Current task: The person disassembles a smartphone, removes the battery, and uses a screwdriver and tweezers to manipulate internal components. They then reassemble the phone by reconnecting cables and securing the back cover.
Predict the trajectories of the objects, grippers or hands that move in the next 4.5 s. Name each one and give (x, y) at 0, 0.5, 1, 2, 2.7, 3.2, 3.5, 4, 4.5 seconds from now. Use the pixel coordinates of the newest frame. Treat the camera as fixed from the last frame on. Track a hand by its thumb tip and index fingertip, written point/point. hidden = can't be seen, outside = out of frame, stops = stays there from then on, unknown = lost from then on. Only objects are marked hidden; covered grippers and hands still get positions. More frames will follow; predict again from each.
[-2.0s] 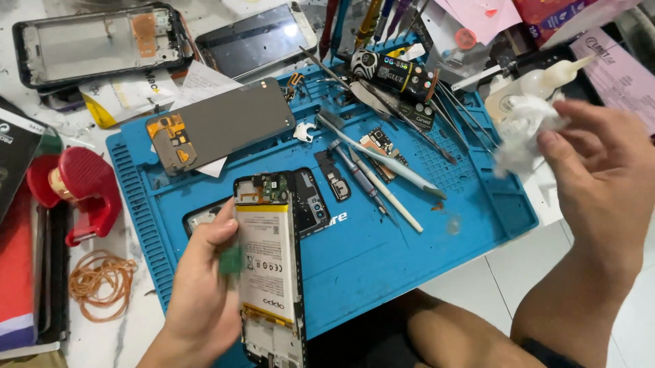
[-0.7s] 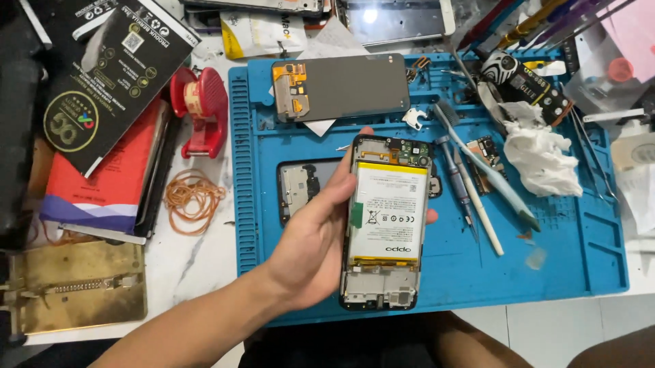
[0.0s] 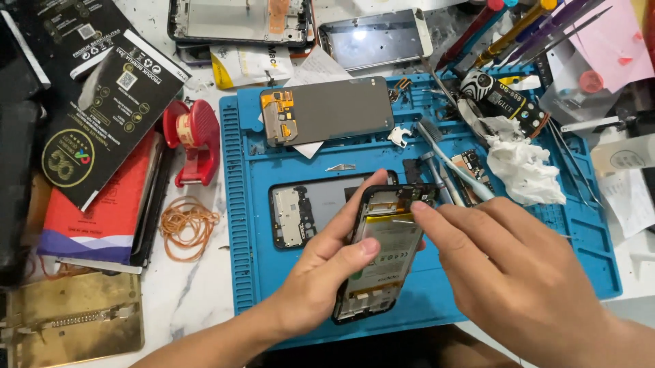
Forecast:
opened phone chassis with battery: (381, 252) (386, 254) (393, 254) (383, 271) (379, 286) (394, 282) (386, 287) (387, 288) (392, 298)
metal tweezers: (407, 222) (498, 247) (523, 279) (541, 200) (521, 215) (504, 227) (459, 217) (433, 210) (443, 203)
left hand: (373, 239)/(381, 173) (384, 248)/(390, 184) (395, 267)/(400, 195) (392, 248)/(414, 200) (399, 259)/(419, 222) (401, 257)/(427, 214) (398, 252)/(426, 227) (396, 253)/(417, 236) (393, 254)/(412, 246)
right hand: (441, 239)/(418, 212) (464, 275)/(415, 218) (430, 254)/(420, 229) (495, 244)/(457, 242) (455, 238)/(440, 248) (474, 251)/(482, 222) (415, 246)/(423, 224) (399, 240)/(403, 220) (424, 214)/(409, 223)

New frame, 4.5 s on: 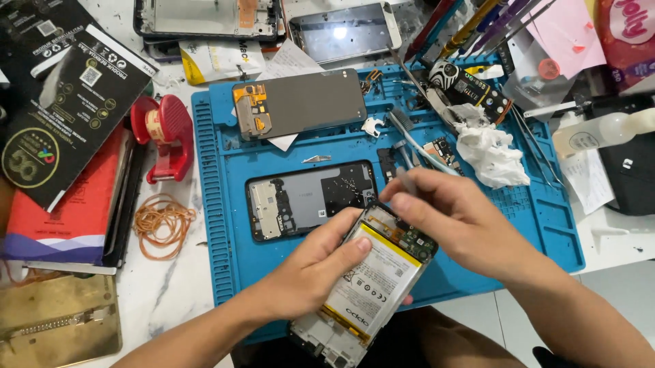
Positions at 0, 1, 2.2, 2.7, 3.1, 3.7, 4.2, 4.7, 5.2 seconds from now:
opened phone chassis with battery: (368, 284) (340, 220) (338, 269) (337, 229) (319, 251) (320, 264) (343, 268) (354, 272) (380, 288)
metal tweezers: (411, 188) (471, 159) stops
left hand: (368, 241)/(388, 233) (312, 185)/(328, 169) (342, 265)/(362, 202) (271, 177)/(386, 183) (271, 169)/(381, 181) (322, 283)/(369, 164) (352, 302)/(346, 166) (385, 293)/(376, 178) (395, 321)/(400, 196)
right hand: (396, 201)/(383, 211) (423, 192)/(423, 177) (354, 272)/(333, 244) (379, 195)/(379, 200) (363, 225)/(358, 223) (361, 251)/(324, 250) (346, 281)/(362, 274) (359, 270)/(371, 279) (392, 285)/(405, 296)

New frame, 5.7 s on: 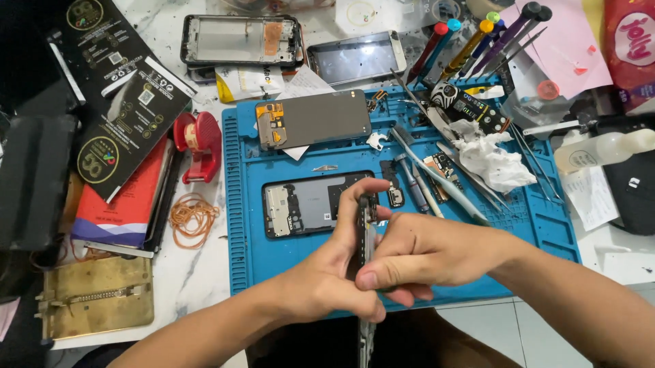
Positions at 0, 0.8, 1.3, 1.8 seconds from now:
opened phone chassis with battery: (366, 278) (352, 326) (348, 304) (335, 301)
left hand: (382, 313)/(394, 193) (359, 355)/(399, 254) (363, 344)/(383, 211) (363, 297)/(397, 216)
right hand: (368, 278)/(413, 307) (350, 314)/(412, 342) (356, 311)/(392, 347) (346, 253)/(342, 244)

